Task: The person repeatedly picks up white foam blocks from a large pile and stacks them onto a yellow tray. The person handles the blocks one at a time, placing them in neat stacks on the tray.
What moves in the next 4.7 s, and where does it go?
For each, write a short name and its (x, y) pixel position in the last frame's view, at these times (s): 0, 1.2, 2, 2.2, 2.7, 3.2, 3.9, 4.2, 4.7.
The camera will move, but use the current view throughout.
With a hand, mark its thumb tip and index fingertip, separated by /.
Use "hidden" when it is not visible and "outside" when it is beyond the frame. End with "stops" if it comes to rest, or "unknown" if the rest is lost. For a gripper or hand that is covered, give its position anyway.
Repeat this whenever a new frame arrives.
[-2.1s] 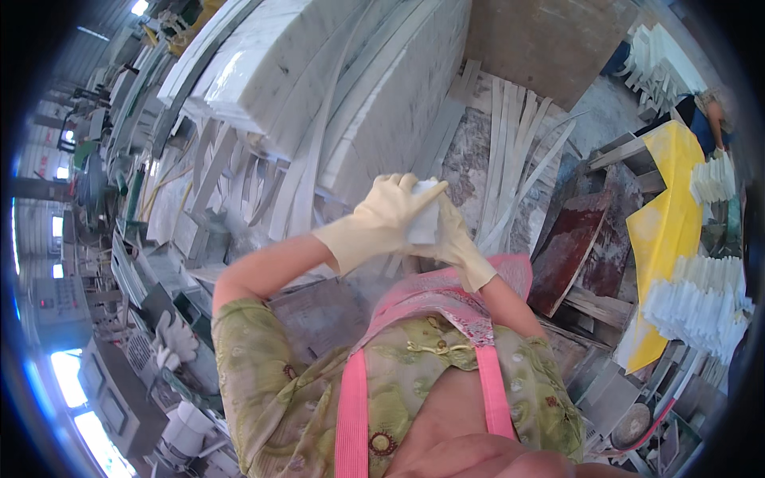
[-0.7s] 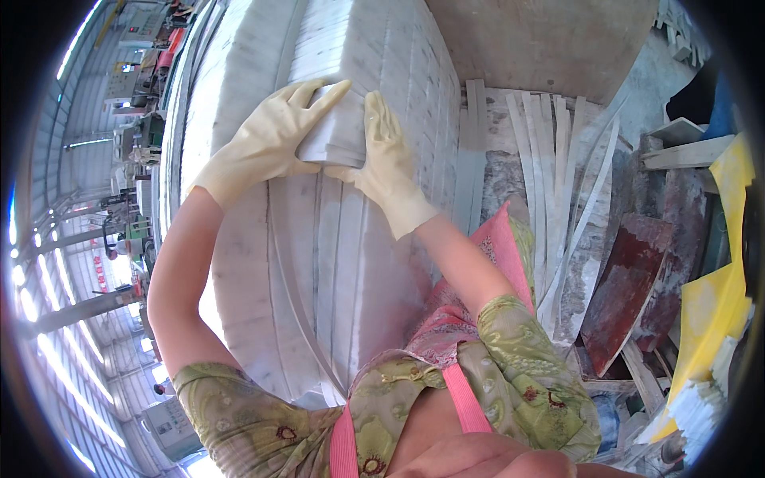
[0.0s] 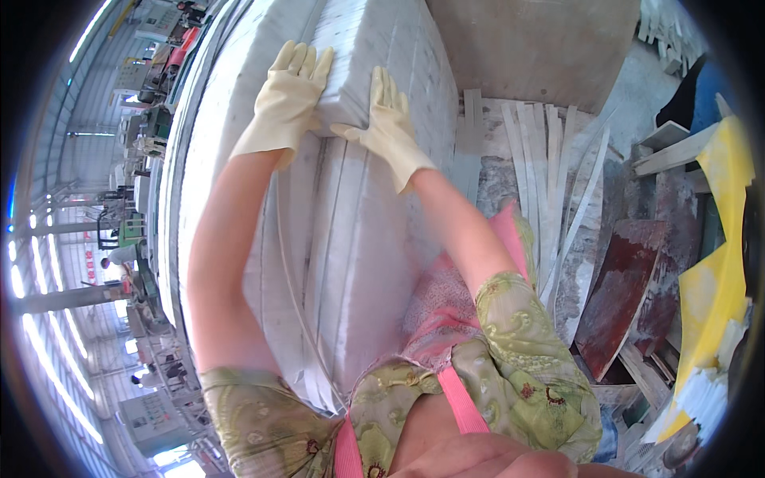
left hand: (310, 104)/(324, 51) (299, 261)/(311, 243) (333, 144)/(324, 130) (333, 134)/(331, 121) (334, 131)/(337, 125) (306, 203)/(310, 188) (275, 236)/(298, 209) (275, 245)/(303, 220) (363, 302)/(386, 287)
right hand: (333, 135)/(380, 70) outside/(451, 13) (322, 110)/(340, 58) (337, 101)/(355, 49) (347, 124)/(380, 77) (398, 60)/(415, 50) (368, 65)/(380, 47) (350, 72)/(362, 49) (585, 364)/(594, 343)

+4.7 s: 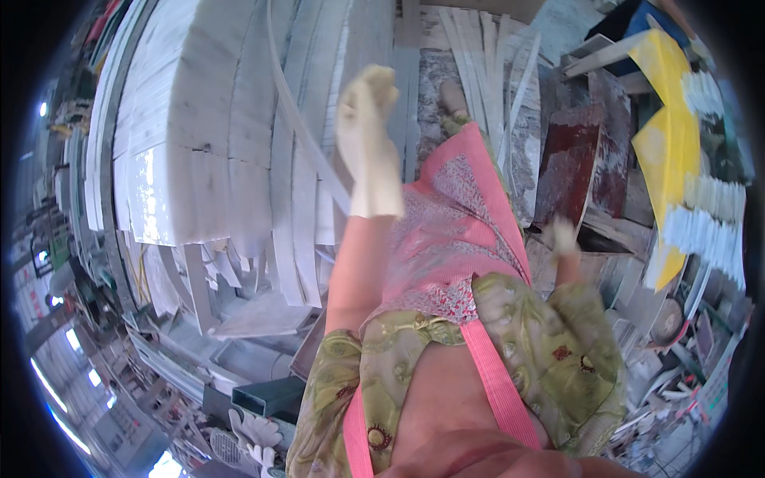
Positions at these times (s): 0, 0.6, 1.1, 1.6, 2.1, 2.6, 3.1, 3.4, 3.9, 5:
left hand: (363, 78)/(382, 73) (536, 245)/(530, 254) (610, 298)/(602, 304) (661, 334)/(655, 335) (689, 320)/(685, 319) (696, 303)/(693, 301) (696, 310)/(693, 307) (693, 303)/(690, 301) (687, 301)/(683, 297) (665, 249)/(655, 236)
right hand: (558, 224)/(561, 203) (538, 320)/(538, 322) (566, 322)/(557, 324) (624, 328)/(618, 324) (669, 339)/(677, 346) (675, 318)/(686, 313) (685, 325)/(693, 318) (684, 313)/(694, 306) (684, 306)/(693, 299) (672, 282)/(680, 269)

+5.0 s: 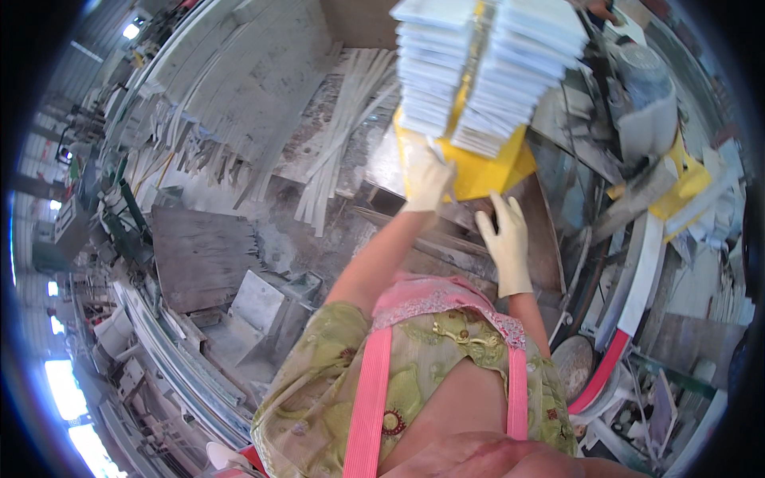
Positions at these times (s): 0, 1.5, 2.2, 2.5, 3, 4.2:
left hand: (449, 163)/(429, 149) (442, 148)/(432, 157) (461, 154)/(452, 165) (471, 155)/(456, 160) (457, 180)/(457, 168) (454, 157)/(443, 153)
right hand: (483, 216)/(496, 194) (632, 288)/(643, 276) (464, 162)/(465, 156) (450, 168)/(453, 154) (605, 244)/(606, 235) (625, 286)/(637, 283)

